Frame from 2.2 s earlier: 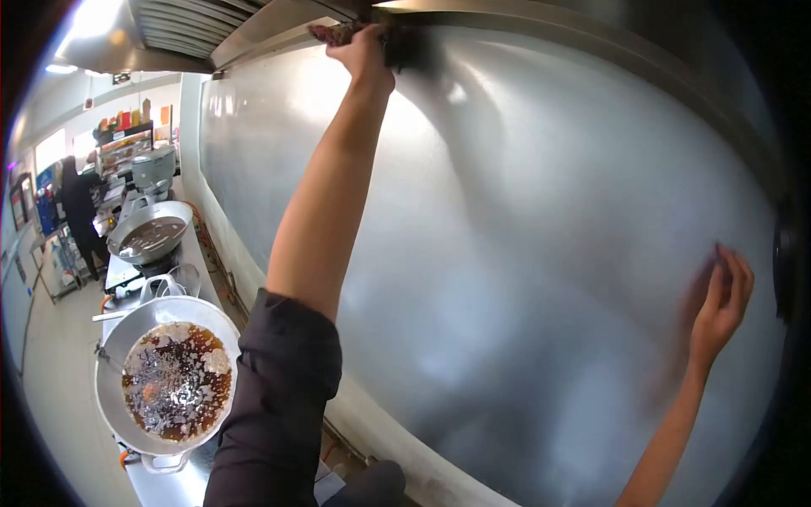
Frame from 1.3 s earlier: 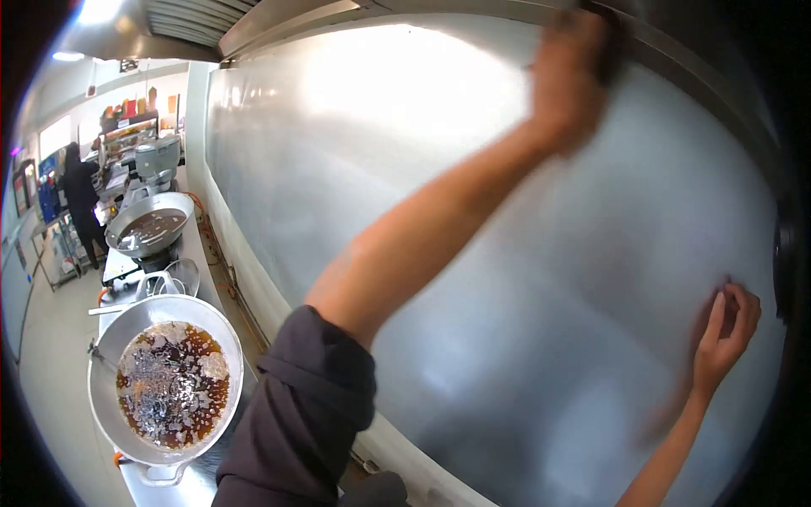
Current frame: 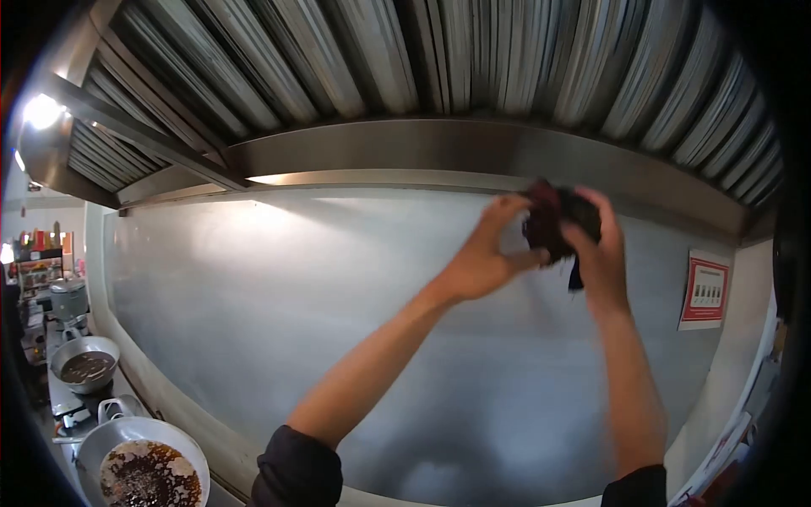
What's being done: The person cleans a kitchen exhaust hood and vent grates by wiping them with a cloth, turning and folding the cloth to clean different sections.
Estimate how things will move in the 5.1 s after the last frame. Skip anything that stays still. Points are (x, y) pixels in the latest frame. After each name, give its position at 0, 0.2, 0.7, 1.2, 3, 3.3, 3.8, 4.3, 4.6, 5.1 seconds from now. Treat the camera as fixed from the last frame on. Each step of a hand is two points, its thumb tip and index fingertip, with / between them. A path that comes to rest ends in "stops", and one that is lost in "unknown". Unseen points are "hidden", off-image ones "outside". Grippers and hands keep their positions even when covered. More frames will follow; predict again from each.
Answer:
dark maroon cloth with green scouring pad: (559, 224) (502, 13) (461, 17) hidden hidden (662, 18) (689, 98) (620, 111) (617, 102) (621, 102)
slatted steel hood filter panel: (564, 66) (564, 66) (564, 66) (527, 20) (557, 54) (557, 54) (560, 67) (544, 66) stops
left hand: (538, 253)/(530, 202) (469, 200)/(456, 171) (418, 256)/(416, 235) (428, 253)/(421, 233) (446, 107)/(439, 81) (489, 126)/(483, 101) (492, 110)/(487, 100) (490, 109)/(488, 99) (499, 97)/(490, 85) (515, 78)/(494, 73)
right hand: (571, 215)/(577, 183) outside (426, 52)/(407, 40) outside outside outside (645, 84)/(644, 70) (587, 119)/(586, 101) (585, 118)/(583, 104) (592, 118)/(585, 102)

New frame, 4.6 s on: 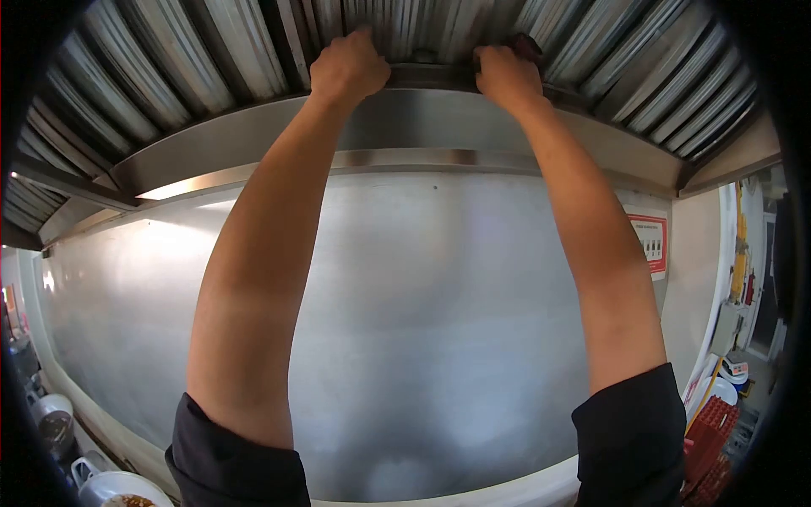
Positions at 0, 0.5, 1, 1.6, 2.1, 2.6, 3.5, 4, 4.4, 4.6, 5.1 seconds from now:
dark maroon cloth with green scouring pad: (522, 53) (526, 52) (540, 57) (538, 97) (555, 100) hidden hidden (325, 69) (247, 9) outside (241, 83)
slatted steel hood filter panel: (441, 30) (443, 37) (443, 56) (448, 71) (464, 51) outside stops
left hand: (374, 61)/(366, 51) (394, 39)/(371, 37) (386, 43)/(358, 31) (387, 52)/(359, 40) (400, 59)/(365, 43) unknown
right hand: (483, 74)/(480, 59) (491, 73)/(483, 57) (510, 75)/(492, 62) (513, 107)/(493, 85) (522, 90)/(525, 59) unknown

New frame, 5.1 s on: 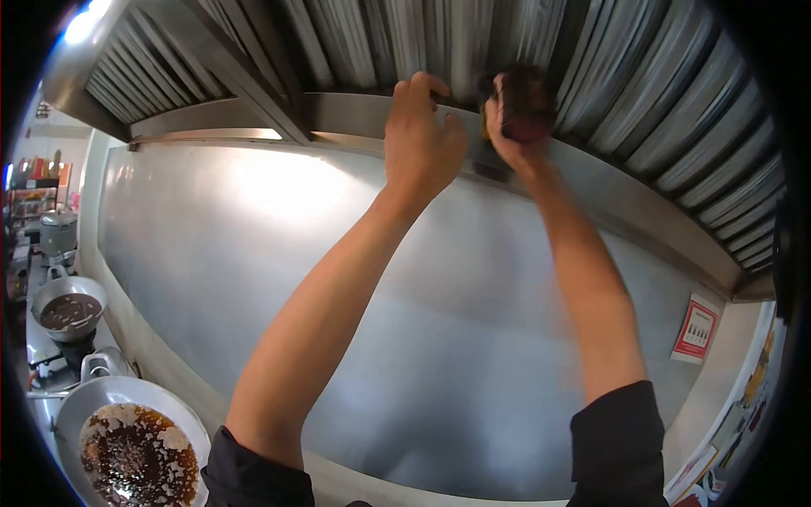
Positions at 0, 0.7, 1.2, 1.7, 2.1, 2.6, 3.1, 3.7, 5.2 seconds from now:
dark maroon cloth with green scouring pad: (521, 104) (466, 19) (467, 57) outside (409, 50) (428, 113) (522, 355) (524, 401) (455, 50)
left hand: (447, 118)/(441, 94) (402, 122)/(393, 101) (398, 80)/(388, 59) (359, 84)/(348, 64) (336, 82)/(328, 62) (349, 107)/(339, 89) (486, 367)/(486, 364) (525, 400)/(523, 380) (472, 438)/(475, 415)
right hand: (489, 96)/(495, 75) (443, 24)/(446, 10) (433, 60)/(440, 48) outside (381, 53)/(384, 37) (418, 99)/(426, 88) (537, 338)/(526, 337) (537, 393)/(525, 390) (465, 64)/(452, 47)

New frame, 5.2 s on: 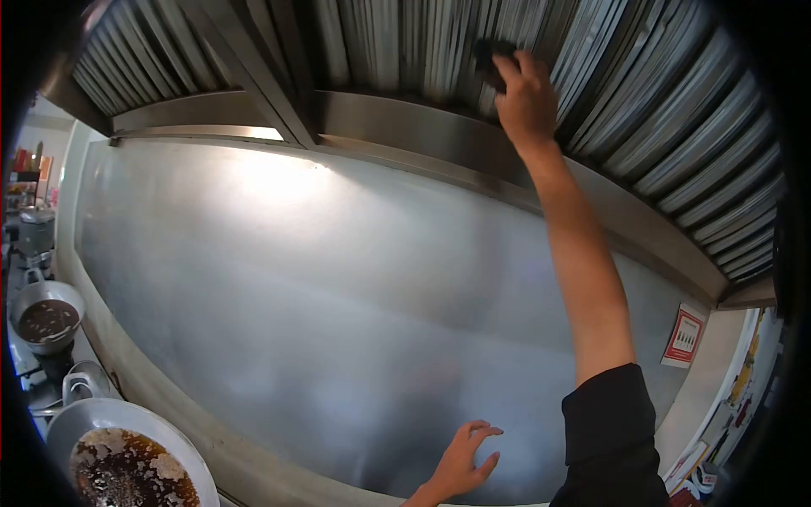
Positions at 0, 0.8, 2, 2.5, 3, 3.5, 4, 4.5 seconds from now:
dark maroon cloth with green scouring pad: (498, 63) hidden (508, 117) (544, 46) (522, 59) (505, 69) (493, 68) (453, 72)

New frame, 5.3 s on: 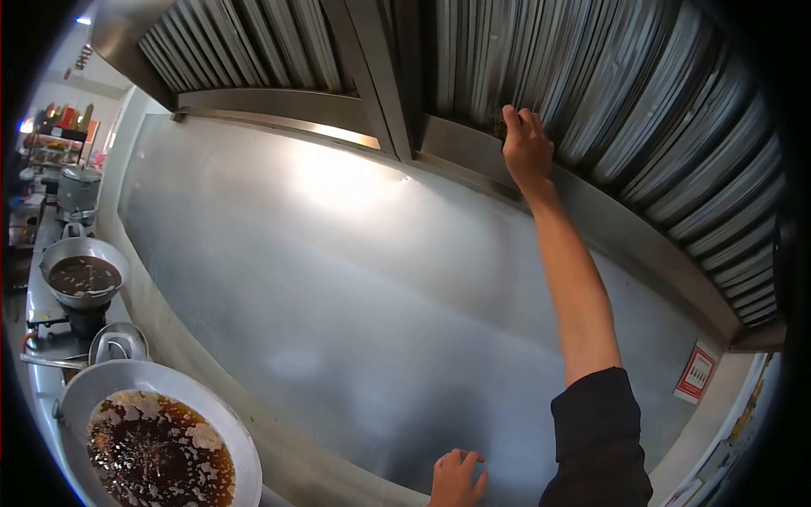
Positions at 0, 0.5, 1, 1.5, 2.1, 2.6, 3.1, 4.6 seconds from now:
dark maroon cloth with green scouring pad: (509, 127) (497, 106) (485, 87) (473, 69) (457, 125) (438, 400) (551, 433) (559, 171)

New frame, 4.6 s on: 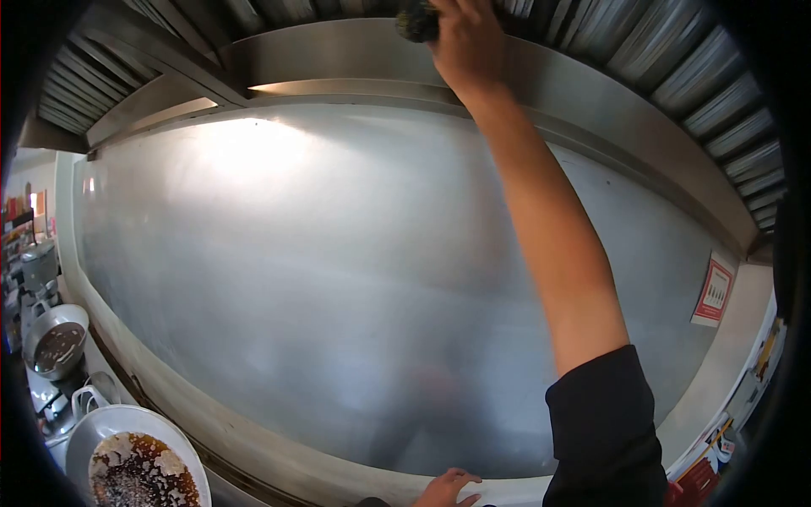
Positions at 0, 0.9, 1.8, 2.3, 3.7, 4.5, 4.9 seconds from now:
dark maroon cloth with green scouring pad: (419, 20) (522, 14) (408, 35) (388, 19) (397, 38) (329, 32) (421, 68)
left hand: (476, 496)/(477, 482) (459, 498)/(460, 483) (465, 498)/(464, 481) (442, 501)/(443, 483) (450, 506)/(446, 490) outside/(424, 492) (425, 480)/(417, 459)
right hand: (442, 11)/outside (532, 19)/outside (433, 15)/(422, 7) (409, 7)/(409, 2) (416, 20)/(415, 9) (371, 20)/(374, 10) (462, 47)/(468, 29)

